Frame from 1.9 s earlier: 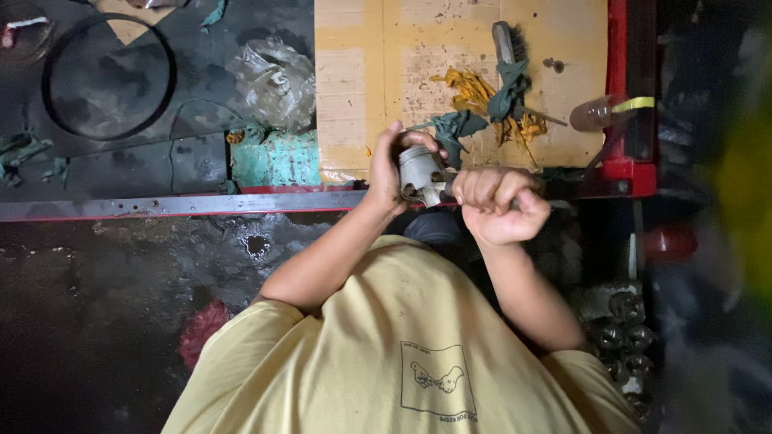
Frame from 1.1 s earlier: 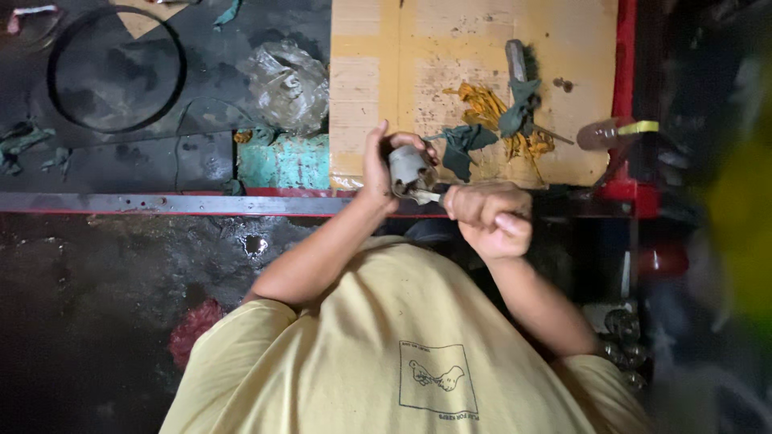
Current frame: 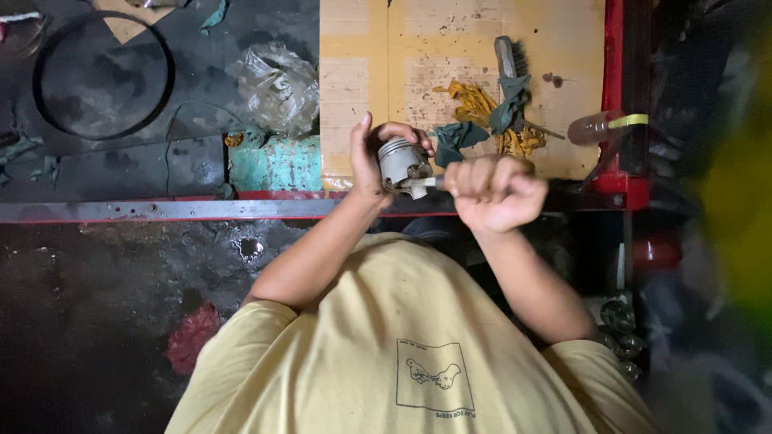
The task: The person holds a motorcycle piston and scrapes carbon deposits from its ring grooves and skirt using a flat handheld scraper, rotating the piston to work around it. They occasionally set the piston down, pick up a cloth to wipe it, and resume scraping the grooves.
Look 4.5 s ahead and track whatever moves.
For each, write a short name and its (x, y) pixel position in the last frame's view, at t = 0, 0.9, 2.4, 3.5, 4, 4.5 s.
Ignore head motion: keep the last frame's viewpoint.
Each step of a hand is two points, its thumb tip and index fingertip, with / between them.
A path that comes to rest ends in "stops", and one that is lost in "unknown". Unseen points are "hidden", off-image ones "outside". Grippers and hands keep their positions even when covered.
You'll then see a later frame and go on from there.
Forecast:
metal motorcycle piston: (404, 165) (402, 175) (409, 184) (390, 190) (391, 188) (390, 183)
flat scraper with round metal handle: (442, 183) (435, 189) (431, 212) (417, 217) (424, 216) (418, 212)
left hand: (366, 116)/(413, 143) (349, 129)/(403, 149) (381, 132)/(417, 157) (329, 145)/(389, 167) (331, 150)/(393, 164) (330, 150)/(389, 160)
right hand: (522, 177)/(502, 194) (499, 190)/(482, 206) (485, 241)/(480, 246) (462, 264)/(458, 263) (477, 244)/(468, 252) (474, 241)/(467, 245)

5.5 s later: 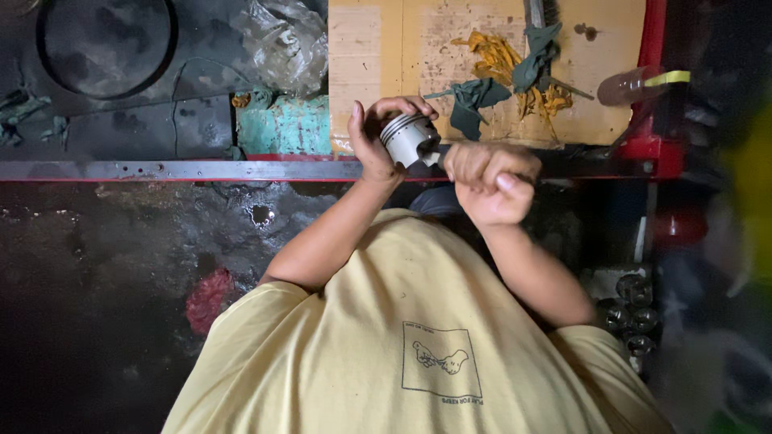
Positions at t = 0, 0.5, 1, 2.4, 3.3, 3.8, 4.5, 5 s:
metal motorcycle piston: (410, 140) (410, 137) (417, 133) (418, 144) (414, 146) (424, 141) (421, 140) (417, 154)
flat scraper with round metal handle: (443, 160) (441, 184) (459, 162) (441, 165) (446, 168) (456, 166) (447, 170) (455, 176)
left hand: (354, 102)/(410, 112) (355, 99)/(410, 109) (363, 83)/(418, 103) (380, 89)/(428, 117) (393, 77)/(430, 122) (396, 73)/(438, 112) (383, 79)/(430, 112) (381, 88)/(426, 124)
right hand: (502, 181)/(491, 193) (506, 209)/(496, 214) (534, 190)/(517, 199) (494, 196)/(489, 203) (519, 176)/(509, 190) (536, 187)/(520, 196) (512, 196)/(506, 205) (539, 175)/(519, 193)

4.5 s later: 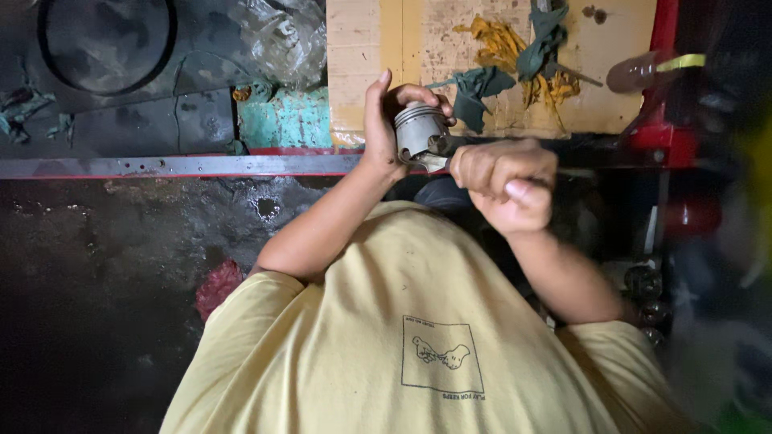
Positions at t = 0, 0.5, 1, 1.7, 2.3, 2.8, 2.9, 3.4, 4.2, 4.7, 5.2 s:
metal motorcycle piston: (422, 133) (419, 147) (417, 149) (400, 142) (389, 145) (397, 135) (396, 129) (441, 110) (437, 114) (445, 111) (448, 108)
flat scraper with round metal handle: (448, 164) (457, 171) (442, 170) (530, 146) (510, 157) (503, 154) (500, 149) (544, 121) (523, 109) (533, 112) (533, 112)
left hand: (383, 71)/(431, 103) (380, 80)/(428, 115) (382, 90)/(426, 119) (374, 104)/(411, 110) (374, 122)/(403, 120) (389, 105)/(417, 112) (387, 99)/(416, 108) (439, 73)/(468, 79) (430, 78)/(454, 79) (437, 75)/(461, 75) (439, 71)/(462, 70)
right hand: (514, 190)/(508, 199) (542, 167)/(522, 186) (515, 180)/(499, 192) (613, 141)/(586, 154) (536, 174)/(524, 161) (502, 178)/(503, 150) (496, 172)/(495, 143) (527, 131)/(522, 126) (507, 114)/(525, 94) (535, 83)/(541, 86) (542, 83)/(543, 81)

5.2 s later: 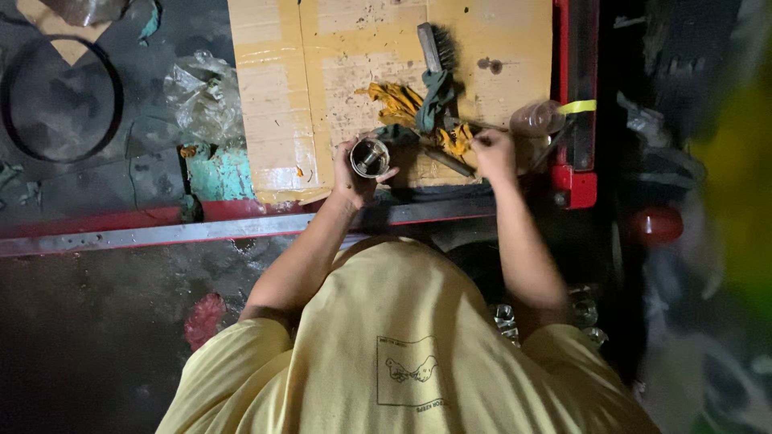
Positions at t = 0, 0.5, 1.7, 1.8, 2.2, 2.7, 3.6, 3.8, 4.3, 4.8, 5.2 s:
metal motorcycle piston: (369, 158) (369, 156) (375, 156) (375, 154) (374, 153) (385, 157) (401, 163) (405, 165) (409, 160) (403, 151) (407, 151)
small orange rag: (457, 139) (495, 136) (504, 142) (512, 140) (503, 165) (496, 170) hidden hidden hidden hidden hidden
left hand: (355, 126)/(378, 122) (353, 127)/(381, 119) (357, 126)/(386, 120) (358, 122)/(386, 118) (354, 122)/(385, 115) (363, 131)/(386, 128) (383, 132)/(400, 133) (384, 136)/(402, 138) (390, 129)/(408, 133) (385, 119)/(405, 124) (386, 123)/(403, 124)
right hand: (461, 125)/(463, 122) (512, 130)/(489, 115) (507, 138)/(509, 128) (506, 140)/(509, 139) (508, 147)/(513, 143) (494, 153)/(494, 149) (401, 194)/(403, 185) (408, 198)/(412, 185) (409, 191)/(411, 185) (404, 186)/(404, 178) (406, 188)/(410, 184)

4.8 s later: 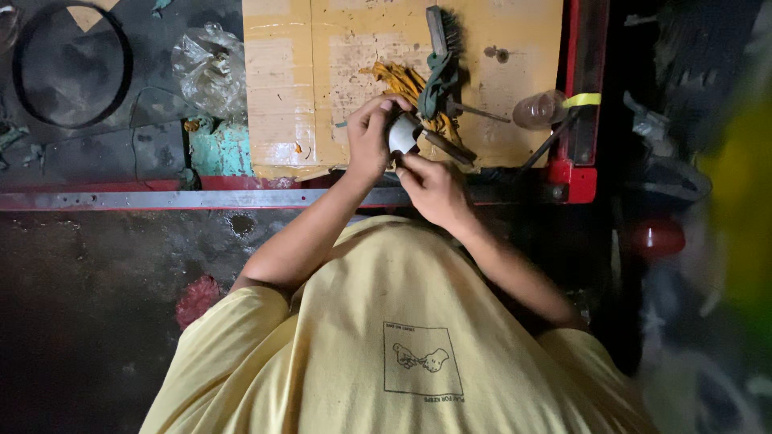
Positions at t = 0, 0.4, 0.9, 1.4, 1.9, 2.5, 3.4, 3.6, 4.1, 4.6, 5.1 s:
metal motorcycle piston: (403, 134) (408, 135) (412, 141) (408, 137) (384, 136) (371, 147) (360, 171) (360, 172) (361, 167) (355, 160) (334, 173)
flat scraper with round metal handle: (445, 145) (445, 145) (445, 145) (445, 145) (445, 145) (445, 145) (466, 115) (496, 132) (445, 167) (374, 192) (341, 193)
small orange rag: hidden hidden hidden hidden (446, 165) (491, 125) stops
left hand: (387, 100)/(406, 107) (388, 104)/(405, 108) (395, 109)/(413, 110) (388, 107)/(407, 108) (360, 108)/(381, 108) (349, 115)/(368, 112) (339, 138)/(363, 146) (338, 138)/(361, 146) (339, 135)/(358, 138) (333, 131)/(351, 132) (320, 143)/(333, 143)
right hand: (402, 171)/(403, 164) (404, 173)/(408, 170) (407, 172)/(414, 170) (405, 178)/(412, 174) (453, 164)/(453, 157) (490, 135)/(508, 111) (507, 118)/(492, 112) (513, 132)/(508, 122) (448, 188)/(464, 173) (385, 190)/(403, 187) (372, 190)/(385, 189)

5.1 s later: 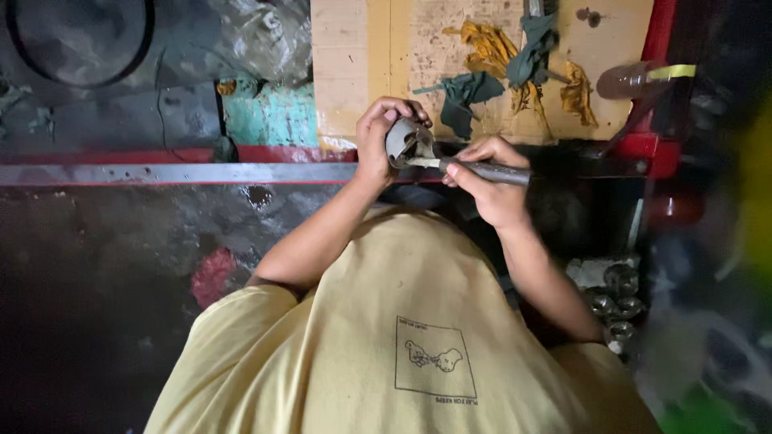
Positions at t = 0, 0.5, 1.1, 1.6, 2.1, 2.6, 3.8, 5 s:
metal motorcycle piston: (408, 143) (399, 152) (393, 138) (389, 142) (390, 141) (395, 153) (407, 162) (378, 136)
flat scraper with round metal handle: (474, 170) (446, 182) (449, 160) (451, 160) (449, 175) (437, 213) (446, 231) (466, 197)
left hand: (394, 111)/(408, 111) (388, 116)/(407, 120) (383, 100)/(403, 104) (382, 101)/(401, 107) (381, 104)/(402, 108) (395, 112)/(411, 123) (411, 125)/(424, 138) (356, 113)/(385, 94)
right hand: (452, 163)/(466, 162) (439, 167)/(455, 170) (440, 149)/(456, 147) (435, 149)/(451, 146) (435, 163)/(449, 161) (420, 197)/(437, 191) (432, 209)/(449, 208) (445, 182)/(466, 172)

